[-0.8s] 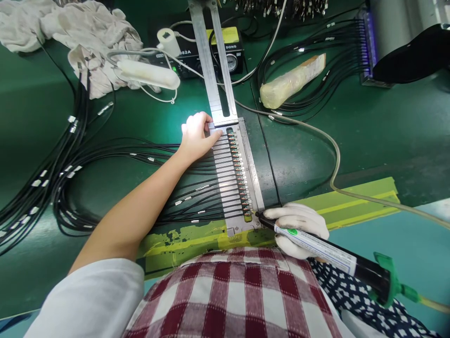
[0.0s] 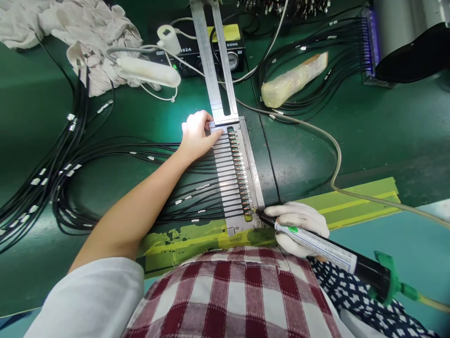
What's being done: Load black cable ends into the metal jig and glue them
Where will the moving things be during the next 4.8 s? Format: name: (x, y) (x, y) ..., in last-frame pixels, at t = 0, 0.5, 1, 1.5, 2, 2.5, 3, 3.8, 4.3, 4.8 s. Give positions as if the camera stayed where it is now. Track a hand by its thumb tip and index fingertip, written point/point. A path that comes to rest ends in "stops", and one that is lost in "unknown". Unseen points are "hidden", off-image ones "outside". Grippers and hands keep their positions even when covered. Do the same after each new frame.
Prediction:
black glue syringe with white label: (332, 253) (339, 262) (336, 261) (338, 262) (337, 260) (338, 251) (398, 165) (355, 109) (302, 63) (298, 31)
yellowish taped syringe sleeve: (294, 81) (294, 81) (294, 81) (294, 81) (294, 81) (294, 81) (310, 76) (262, 151) (291, 129) (298, 36)
left hand: (220, 132)/(213, 126) (219, 132)/(213, 125) (219, 132)/(213, 125) (220, 132)/(213, 126) (219, 132)/(214, 125) (220, 132)/(213, 124) (301, 107)/(301, 71) (228, 185)/(235, 148) (251, 187)/(249, 150) (216, 157)/(209, 138)
right hand: (275, 232)/(276, 224) (280, 240)/(280, 233) (279, 239)/(278, 232) (279, 241)/(278, 234) (279, 238)/(279, 232) (283, 236)/(284, 228) outside/(420, 147) (366, 85)/(325, 90) (280, 116)/(282, 108) outside

